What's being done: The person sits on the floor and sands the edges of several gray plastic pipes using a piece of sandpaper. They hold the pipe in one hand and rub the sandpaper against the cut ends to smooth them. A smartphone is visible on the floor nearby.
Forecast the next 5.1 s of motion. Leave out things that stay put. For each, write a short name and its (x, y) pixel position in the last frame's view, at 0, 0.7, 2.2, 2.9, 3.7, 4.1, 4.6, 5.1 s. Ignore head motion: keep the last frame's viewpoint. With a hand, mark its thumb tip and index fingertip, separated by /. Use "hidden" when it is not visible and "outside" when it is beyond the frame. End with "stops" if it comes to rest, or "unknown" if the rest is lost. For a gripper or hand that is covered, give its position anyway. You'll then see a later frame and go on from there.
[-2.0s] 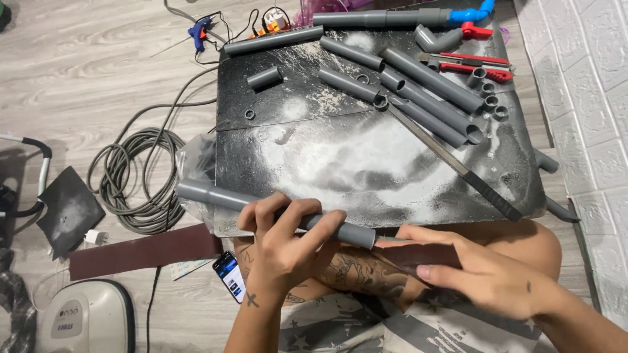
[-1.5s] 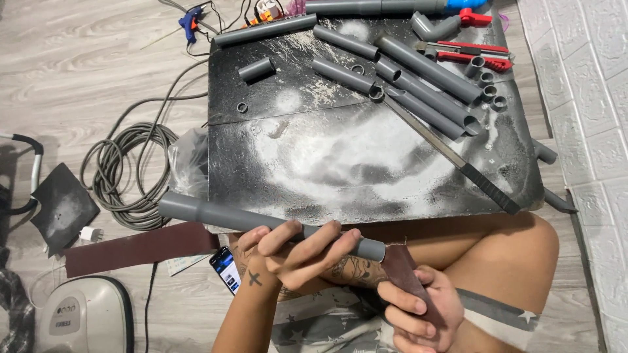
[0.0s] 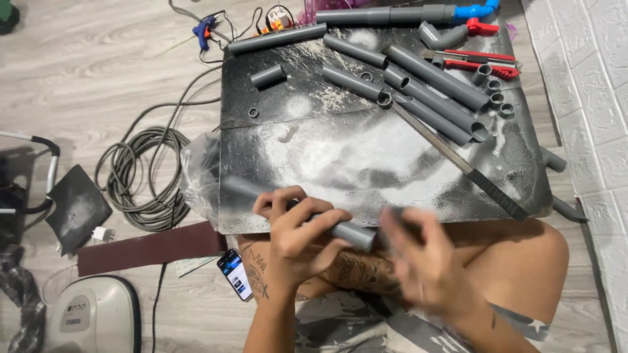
long gray plastic pipe: (299, 213) (312, 214) (319, 203) (329, 212) (322, 211) (323, 207) (324, 208) (318, 206)
small piece of maroon sandpaper: (404, 235) (417, 212) (406, 207) (415, 208) (402, 207) (403, 204) (405, 203) (398, 204)
left hand: (355, 236)/(349, 216) (373, 221)/(367, 194) (376, 197)/(373, 183) (387, 210)/(382, 195) (383, 210)/(378, 195) (380, 203)/(376, 191) (383, 205)/(380, 191) (376, 199)/(373, 187)
right hand: (397, 248)/(383, 215) (410, 222)/(404, 178) (409, 224)/(398, 179) (410, 217)/(415, 191) (395, 221)/(400, 183) (404, 218)/(397, 182) (411, 219)/(397, 171) (404, 215)/(391, 177)

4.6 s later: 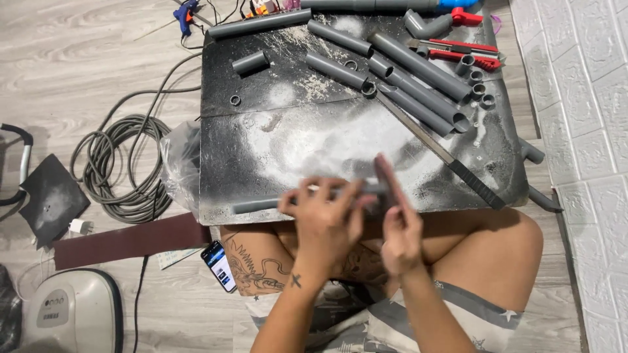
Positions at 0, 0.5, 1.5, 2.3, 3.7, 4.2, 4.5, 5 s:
long gray plastic pipe: (309, 198) (303, 197) (302, 199) (303, 206) (291, 200) (299, 200) (302, 200) (304, 201)
small piece of maroon sandpaper: (389, 192) (383, 193) (389, 197) (378, 194) (365, 193) (372, 193) (376, 195) (378, 194)
left hand: (368, 195)/(365, 181) (361, 189)/(358, 177) (356, 193)/(350, 179) (367, 197)/(361, 184) (349, 186)/(344, 175) (361, 192)/(354, 178) (362, 191)/(357, 177) (364, 194)/(360, 182)
right hand: (394, 207)/(381, 160) (388, 204)/(377, 167) (390, 203)/(388, 178) (388, 210)/(381, 170) (371, 215)/(364, 184) (384, 209)/(373, 174) stops

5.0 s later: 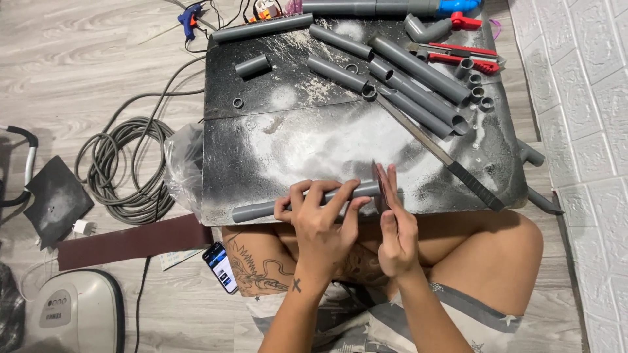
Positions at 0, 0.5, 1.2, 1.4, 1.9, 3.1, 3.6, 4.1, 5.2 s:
long gray plastic pipe: (306, 201) (296, 128) (291, 95) (292, 99) (292, 100) (304, 100) (273, 78) (258, 79) (293, 90)
small piece of maroon sandpaper: (380, 194) (396, 87) (347, 55) (344, 64) (344, 64) (368, 35) (357, 49) (355, 53) (368, 39)
left hand: (366, 194)/(362, 182) (358, 121)/(343, 94) (321, 67)/(311, 86) (324, 74)/(314, 90) (323, 76)/(316, 90) (334, 89)/(321, 110) (305, 77)/(299, 91) (295, 76)/(283, 84) (335, 64)/(329, 47)
right hand: (389, 211)/(379, 171) (408, 102)/(391, 60) (346, 84)/(336, 45) (342, 95)/(334, 57) (341, 97)/(333, 53) (377, 61)/(373, 18) (361, 70)/(353, 29) (354, 71)/(348, 33) (371, 61)/(363, 17)

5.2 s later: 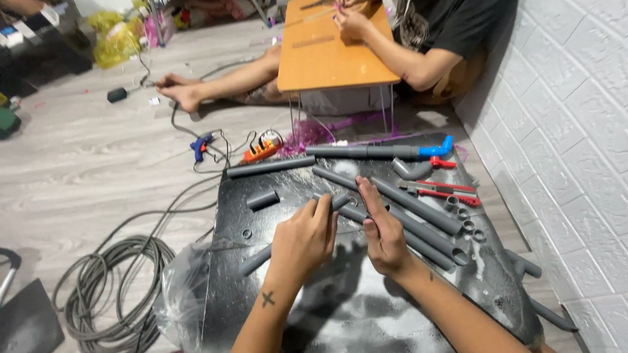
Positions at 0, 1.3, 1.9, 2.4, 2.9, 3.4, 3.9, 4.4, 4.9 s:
long gray plastic pipe: (294, 235) (310, 250) (315, 245) (319, 256) (316, 252) (322, 251) (323, 257) (322, 245) (319, 244)
small piece of maroon sandpaper: (364, 201) (358, 211) (363, 217) (358, 220) (357, 217) (361, 214) (361, 215) (374, 202) (362, 204)
left hand: (334, 214)/(327, 198) (345, 229)/(345, 212) (342, 231)/(342, 209) (351, 241)/(353, 224) (350, 236)/(352, 219) (354, 237)/(357, 219) (360, 241)/(364, 227) (349, 233)/(352, 213) (346, 230)/(348, 212)
right hand: (368, 221)/(358, 183) (362, 222)/(347, 200) (371, 221)/(354, 198) (363, 222)/(347, 198) (364, 220)/(346, 197) (369, 217)/(349, 194) (370, 216)/(350, 195) (405, 199)/(377, 188) (381, 215)/(361, 189)

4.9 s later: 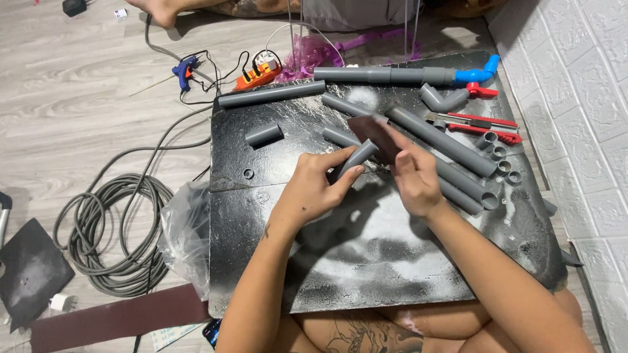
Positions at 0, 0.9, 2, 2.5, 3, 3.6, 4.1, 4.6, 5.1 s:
long gray plastic pipe: (325, 186) (316, 185) (317, 187) (311, 182) (320, 198) (315, 189) (325, 192) (319, 197) (331, 205)
small piece of maroon sandpaper: (377, 139) (368, 153) (370, 150) (372, 152) (375, 157) (375, 151) (381, 150) (374, 153) (374, 152)
left hand: (357, 170)/(359, 148) (348, 164)/(351, 145) (358, 165)/(364, 150) (345, 163)/(350, 141) (366, 178)/(371, 166) (355, 161)/(361, 153) (367, 170)/(367, 147) (364, 172)/(363, 146) (366, 177)/(370, 157)
right hand: (401, 151)/(375, 120) (377, 164)/(357, 133) (387, 162)/(361, 133) (391, 164)/(360, 134) (391, 161)/(362, 130) (393, 158)/(361, 130) (395, 152)/(366, 128) (387, 153)/(360, 129) (385, 154)/(360, 127)

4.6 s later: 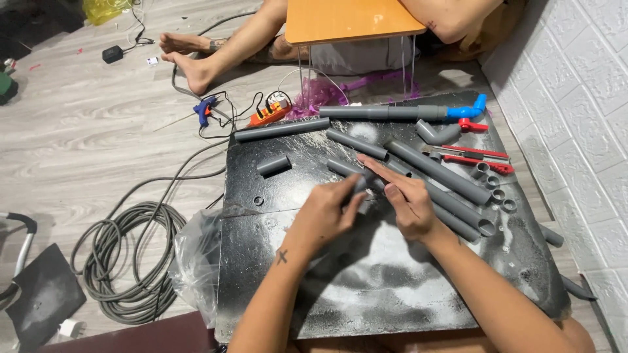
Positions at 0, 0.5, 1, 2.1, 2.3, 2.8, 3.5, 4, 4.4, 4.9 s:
long gray plastic pipe: (326, 222) (337, 230) (340, 223) (339, 232) (329, 253) (319, 309) (311, 303) (323, 217) (330, 175) (301, 290)
small piece of maroon sandpaper: (376, 181) (376, 181) (378, 180) (384, 177) (420, 166) (396, 311) (382, 301) (412, 282) (416, 278) (413, 285)
short gray plastic pipe: (349, 173) (349, 173) (349, 173) (349, 173) (349, 173) (349, 173) (349, 173) (349, 173) (363, 179) (335, 249)
left hand: (367, 199)/(366, 176) (369, 204)/(373, 185) (371, 203)/(373, 183) (376, 211)/(379, 199) (370, 238)/(374, 215) (366, 311)/(368, 286) (364, 302)/(355, 281) (354, 210)/(358, 184) (354, 176)/(359, 170) (321, 282)/(346, 273)
right hand: (387, 182)/(363, 160) (386, 183)/(363, 159) (388, 181)/(363, 157) (392, 176)/(361, 159) (451, 181)/(445, 197) (408, 334)/(394, 291) (389, 325)/(373, 279) (431, 308)/(414, 270) (424, 297)/(413, 269) (433, 310)/(408, 269)

